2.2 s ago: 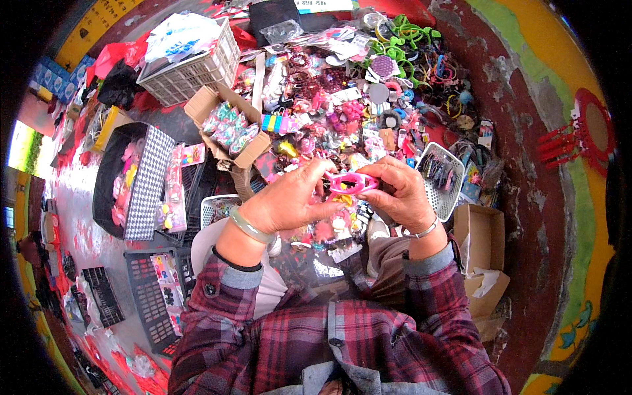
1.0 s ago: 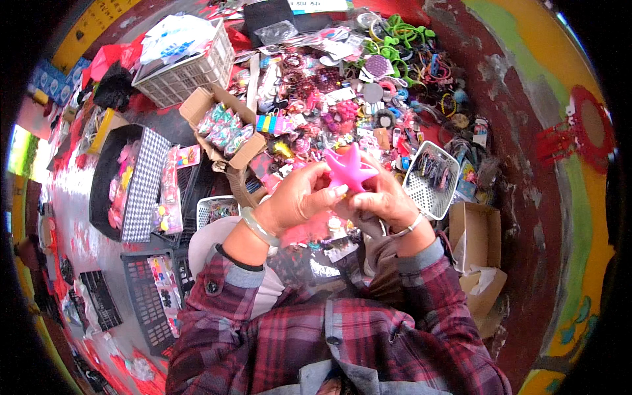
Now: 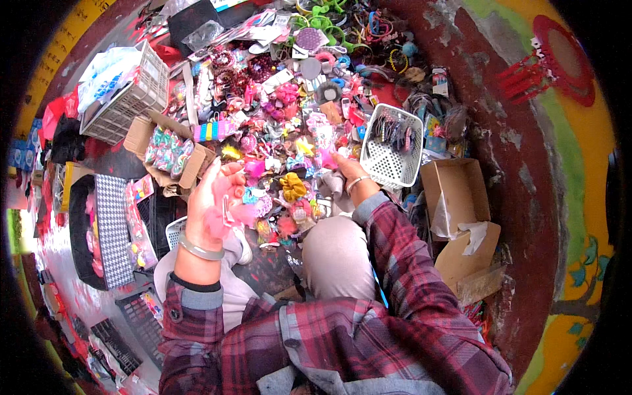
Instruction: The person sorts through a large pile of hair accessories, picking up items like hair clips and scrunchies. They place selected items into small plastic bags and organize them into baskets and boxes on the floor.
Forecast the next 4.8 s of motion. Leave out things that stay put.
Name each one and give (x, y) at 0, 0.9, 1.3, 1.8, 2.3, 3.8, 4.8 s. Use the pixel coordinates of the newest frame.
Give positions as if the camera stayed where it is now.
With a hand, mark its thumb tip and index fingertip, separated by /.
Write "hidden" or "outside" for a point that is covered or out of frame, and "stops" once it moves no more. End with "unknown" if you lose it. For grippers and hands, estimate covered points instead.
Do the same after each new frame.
pink bear hair clip with tulle skirt: (229, 209) (236, 201) (242, 181) (242, 171) (232, 167) (258, 171) (292, 186)
gray cloth: (333, 185) (420, 191) (410, 177) (445, 185) (443, 185) (427, 176) (427, 176)
left hand: (215, 159)/(238, 165) (225, 161)/(244, 162) (218, 161)/(240, 159) (218, 162)/(238, 155) (210, 156)/(230, 146) (246, 171)/(257, 158) (288, 168)/(295, 151)
right hand: (332, 154)/(328, 162) (431, 175)/(428, 162) (430, 176)/(424, 156) (462, 171)/(458, 165) (462, 179)/(459, 165) (291, 149)/(288, 150) (476, 240)/(474, 239)

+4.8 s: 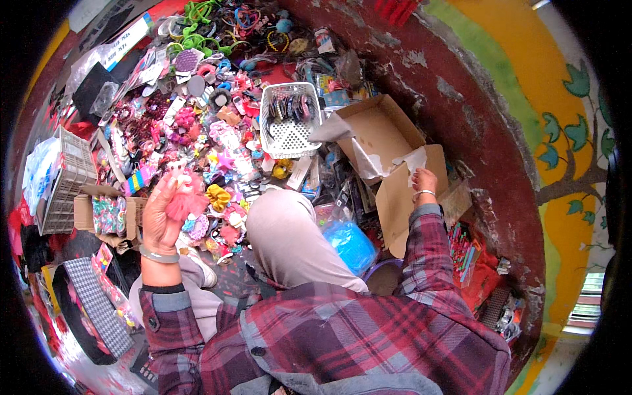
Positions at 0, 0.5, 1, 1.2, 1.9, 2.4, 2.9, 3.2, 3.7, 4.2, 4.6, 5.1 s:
pink bear hair clip with tulle skirt: (185, 195) (194, 189) (202, 182) (193, 178) (160, 225) (162, 221) (153, 207) (161, 210) (146, 200) (149, 200) (144, 198) (128, 198)
white wipe: (416, 162) (415, 165) (424, 135) (370, 90) (144, 205) (154, 195) (153, 171) (158, 188) (163, 154) (130, 208) (152, 173) (163, 161)
left hand: (171, 182)/(177, 166) (184, 181)/(187, 170) (192, 183)/(193, 162) (185, 180)/(189, 157) (157, 219)/(160, 194) (159, 213)/(163, 196) (151, 211)/(155, 192) (158, 215)/(163, 196) (143, 207)/(146, 182) (150, 208)/(149, 183) (142, 202)/(140, 179) (133, 204)/(115, 177)
right hand: (417, 167)/(415, 167) (414, 173)/(413, 178) (439, 132)/(427, 125) (400, 96)/(376, 83) (145, 199)/(144, 192) (151, 167)/(151, 179) (161, 137)/(154, 149) (156, 161)/(155, 165) (165, 126)/(163, 120) (157, 199)/(142, 200) (160, 136)/(151, 132) (164, 124)/(158, 124)

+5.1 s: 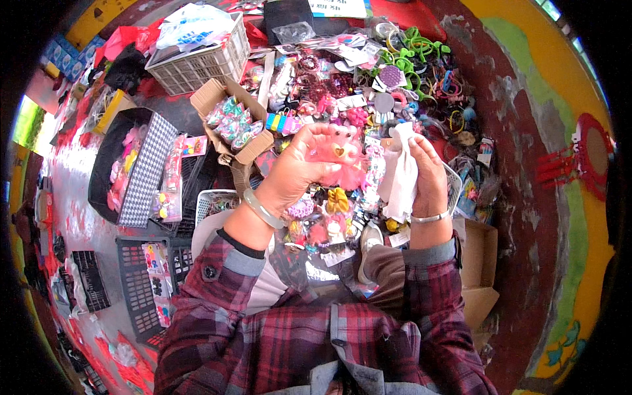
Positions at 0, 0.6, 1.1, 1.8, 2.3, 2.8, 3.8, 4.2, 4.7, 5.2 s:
pink bear hair clip with tulle skirt: (338, 158) (350, 171) (340, 159) (364, 175) (355, 164) (349, 186) (357, 250) (329, 226) (361, 213) (341, 219)
white wipe: (400, 172) (379, 185) (408, 178) (404, 210) (444, 200) (501, 269) hidden hidden hidden hidden
left hand: (339, 168)/(339, 129) (342, 179)/(353, 165) (336, 162)/(340, 142) (340, 186)/(355, 178) (335, 173)/(348, 164) (340, 185)/(355, 171) (350, 255)/(358, 232) (220, 219)/(235, 211) (184, 215)/(195, 217) (189, 210)/(192, 210)
right hand: (411, 141)/(404, 135) (379, 166)/(374, 156) (411, 148)/(411, 141) (400, 181)/(396, 174) (451, 172)/(451, 163) (511, 268)/(511, 265) (415, 251)/(408, 211) (340, 204)/(328, 191) (368, 193)/(358, 187) (346, 195)/(337, 195)

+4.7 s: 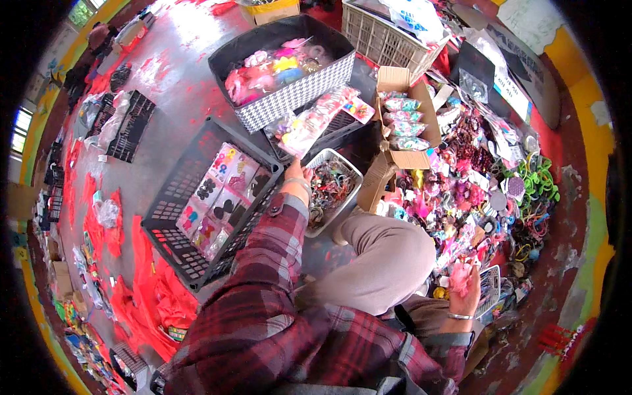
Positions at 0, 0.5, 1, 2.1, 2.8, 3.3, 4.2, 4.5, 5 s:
pink bear hair clip with tulle skirt: (460, 277) (451, 273) (447, 273) (440, 275) (449, 291) (473, 282) (498, 302) (491, 295) (490, 286)
small clear plastic bag: hidden hidden hidden (302, 181) (316, 183) (481, 228) (523, 217) (519, 221) (516, 224)
left hand: (294, 154)/(298, 163) (296, 153)/(298, 154) (304, 153)/(304, 157) (294, 173)/(294, 173) (324, 189)/(326, 186) (450, 212)/(446, 227) (511, 216)/(514, 220) (513, 206)/(516, 208) (506, 228)/(515, 223)
right hand: (477, 268)/(471, 258) (468, 260)/(460, 255) (463, 260)/(456, 255) (455, 260)/(448, 258) (464, 274)/(462, 264) (501, 267)/(477, 243) (515, 276)/(510, 269) (504, 270)/(500, 263) (512, 260)/(500, 252)

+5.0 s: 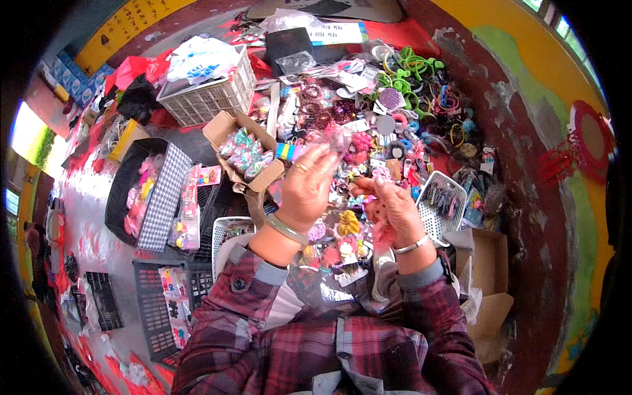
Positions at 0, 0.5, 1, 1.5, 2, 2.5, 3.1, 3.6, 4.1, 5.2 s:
pink bear hair clip with tulle skirt: (380, 222) (399, 221) (410, 231) (403, 233) (404, 232) (403, 230) (400, 233) hidden hidden hidden
small clear plastic bag: (338, 153) (369, 178) (364, 203) (368, 212) (365, 208) (365, 200) (367, 207) (365, 213) (369, 210) (366, 204)
left hand: (331, 167)/(334, 154) (357, 193)/(357, 173) (356, 195)/(361, 199) (362, 207)/(371, 202) (357, 195)/(363, 195) (358, 193)/(360, 195) (360, 198)/(358, 199) (361, 200)/(363, 201) (363, 208)/(371, 197) (361, 207)/(366, 199)
right hand: (379, 180)/(363, 184) (389, 181)/(382, 182) (386, 199)/(382, 197) (376, 209)/(379, 210) (375, 204)/(375, 203) (380, 201)/(379, 198) (374, 204)/(379, 203) (368, 212)/(379, 209) (375, 204)/(382, 206) (371, 208)/(377, 205)

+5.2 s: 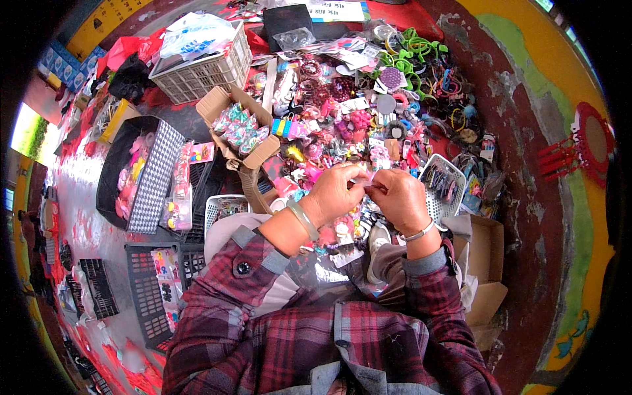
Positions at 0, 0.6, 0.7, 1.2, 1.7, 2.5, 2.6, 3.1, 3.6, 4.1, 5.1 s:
pink bear hair clip with tulle skirt: hidden (389, 203) (383, 195) (373, 182) (367, 160) (374, 163) (371, 164) (370, 175) (376, 179) (374, 186) (376, 185)
small clear plastic bag: (367, 184) (362, 188) (350, 184) (360, 198) (355, 181) (359, 176) (361, 176) (368, 184) (376, 179) stops
left hand: (361, 186)/(367, 178) (353, 184)/(353, 180) (343, 178)/(340, 177) (361, 188)/(363, 194) (351, 165)/(356, 173) (352, 169)/(348, 173) (353, 170)/(348, 174) (365, 176)/(362, 183) (367, 174)/(373, 178) (371, 182)/(373, 176) (370, 177)/(372, 173)
right hand: (373, 188)/(379, 185) (376, 169)/(378, 181) (396, 158)/(384, 170) (382, 166)/(381, 158) (371, 168)/(369, 148) (388, 174)/(388, 164) (384, 177)/(383, 169) (382, 184)/(380, 180) (377, 178)/(383, 160) (379, 188)/(379, 178) (379, 187)/(380, 178)

